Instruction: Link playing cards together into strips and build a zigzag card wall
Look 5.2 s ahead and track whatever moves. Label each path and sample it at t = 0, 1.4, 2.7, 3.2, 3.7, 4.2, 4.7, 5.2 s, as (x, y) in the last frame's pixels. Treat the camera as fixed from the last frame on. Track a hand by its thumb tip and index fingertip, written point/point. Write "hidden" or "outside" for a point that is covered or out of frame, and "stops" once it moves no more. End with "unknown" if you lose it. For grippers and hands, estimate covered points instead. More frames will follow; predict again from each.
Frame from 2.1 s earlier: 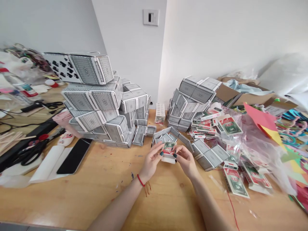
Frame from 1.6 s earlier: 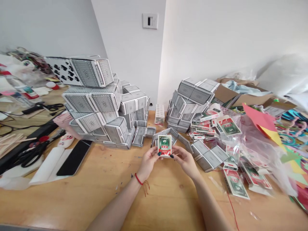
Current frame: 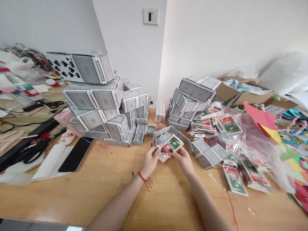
green and red card box: (170, 148) (180, 142) (233, 139) (218, 139) (207, 141) stops
red and yellow printed card: hidden (170, 157) (171, 160) (171, 160) (169, 155) (165, 158) (165, 161) (165, 157)
left hand: (162, 151)/(162, 150) (162, 154)/(162, 149) (163, 155)/(163, 146) (163, 155)/(165, 147) (161, 154)/(165, 149) (164, 158)/(163, 152) (162, 155)/(162, 152) (159, 160)/(161, 153)
right hand: (172, 150)/(171, 146) (186, 145)/(186, 144) (238, 153)/(246, 145) (226, 150)/(224, 143) (200, 148)/(198, 142) (174, 151)/(171, 151) (171, 151)/(168, 154) (169, 162)/(165, 153)

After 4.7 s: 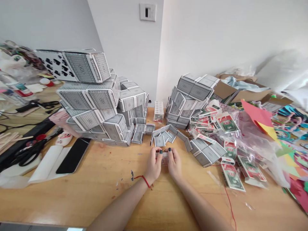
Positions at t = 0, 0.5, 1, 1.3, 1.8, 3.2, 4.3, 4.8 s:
red and yellow printed card: (164, 160) (164, 157) (163, 154) (163, 152) (166, 154) (171, 149) (175, 148) (183, 148)
long strip of linked cards: (170, 128) (170, 128) (170, 128) (170, 128) (170, 128) (170, 128) (170, 128) (163, 130)
left hand: (161, 154)/(161, 151) (158, 159)/(161, 152) (157, 158)/(160, 150) (158, 157)/(161, 147) (159, 154)/(163, 151) (150, 146)/(154, 142) (165, 138)/(169, 134) (165, 126)/(171, 124)
right hand: (170, 150)/(167, 153) (168, 161)/(164, 152) (166, 158)/(163, 150) (169, 154)/(170, 148) (171, 152)/(172, 154) (176, 148)/(175, 149) (181, 147)/(179, 146) (188, 145)/(186, 146)

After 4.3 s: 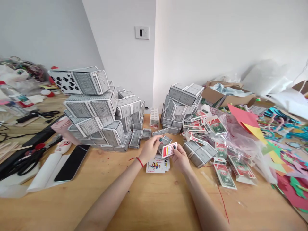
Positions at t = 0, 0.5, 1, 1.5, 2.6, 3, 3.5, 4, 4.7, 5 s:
red and yellow printed card: (169, 150) (176, 150) (174, 145) (172, 145) (171, 143) (166, 144) (165, 144) (164, 144) (163, 140) (162, 139)
long strip of linked cards: (165, 132) (158, 134) (141, 155) (141, 169) (143, 168) (143, 169) (144, 169) (146, 169) (147, 166) (147, 165)
left hand: (159, 141)/(163, 138) (160, 130)/(165, 128) (153, 140)/(156, 138) (154, 139)/(157, 139) (155, 138)/(156, 140) (155, 138)/(156, 140) (155, 138)/(156, 140) (155, 138)/(156, 140) (153, 135)/(153, 138) (151, 134)/(152, 136)
right hand: (174, 149)/(173, 148) (180, 147)/(180, 148) (179, 145)/(178, 147) (175, 147)/(174, 145) (174, 146)/(172, 145) (172, 147)/(170, 147) (175, 150)/(169, 146) (173, 149)/(168, 145) (170, 145)/(165, 141) (168, 143)/(163, 140)

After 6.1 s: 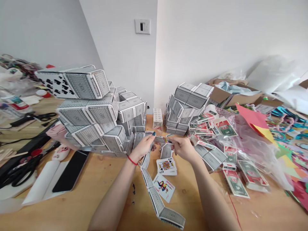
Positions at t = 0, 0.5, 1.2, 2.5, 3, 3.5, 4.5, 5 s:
red and yellow printed card: (166, 139) (167, 139) hidden hidden hidden hidden (170, 131) (171, 134)
long strip of linked cards: (148, 180) (147, 181) (156, 168) (160, 160) (159, 161) (160, 162) (153, 173) (151, 174)
left hand: (157, 136)/(159, 140) (157, 136)/(159, 140) (164, 148)/(165, 137) (166, 155)/(164, 132) (168, 153)/(165, 137) (170, 156)/(168, 137) (161, 136)/(171, 139) (164, 139)/(170, 143)
right hand: (176, 144)/(167, 144) (174, 144)/(165, 142) (176, 149)/(171, 138) (178, 144)/(176, 147) (175, 141)/(174, 144) (174, 142)/(174, 145) (172, 136)/(174, 129) (172, 136)/(172, 135)

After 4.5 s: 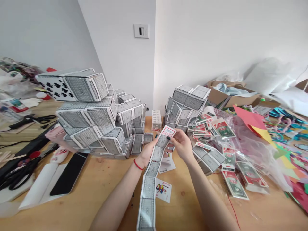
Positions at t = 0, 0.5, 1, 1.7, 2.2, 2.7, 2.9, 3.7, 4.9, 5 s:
long strip of linked cards: (151, 175) (149, 176) (149, 177) (148, 177) (147, 178) (145, 177) (146, 178) (145, 178) (144, 166) (144, 168)
left hand: (160, 138)/(170, 140) (162, 141)/(168, 145) (163, 142)/(168, 146) (161, 141)/(166, 145) (159, 140)/(164, 142) (164, 143)/(167, 147) (168, 148)/(170, 153) (166, 148)/(170, 150) (146, 136)/(149, 131) (146, 136)/(149, 131)
right hand: (171, 138)/(172, 131) (170, 138)/(170, 136) (170, 139)/(169, 139) (171, 140)/(168, 142) (167, 145)/(161, 143) (169, 142)/(164, 138) (166, 140)/(160, 140) (165, 141)/(165, 146) (165, 159)/(159, 146) (164, 162)/(159, 150)

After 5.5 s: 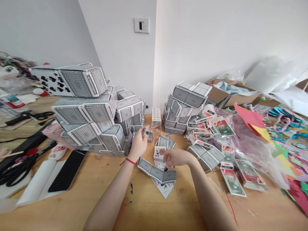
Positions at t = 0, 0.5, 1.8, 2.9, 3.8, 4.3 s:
joker card: (164, 185) (164, 185) (160, 185) (177, 161) (173, 138) (175, 133)
long strip of linked cards: (145, 166) (145, 167) hidden hidden (149, 136) (150, 136)
right hand: (168, 168)/(165, 164) (166, 195)/(163, 187) (165, 186)/(163, 171) (180, 166)/(179, 165) (172, 143)/(169, 136) (176, 138)/(174, 134)

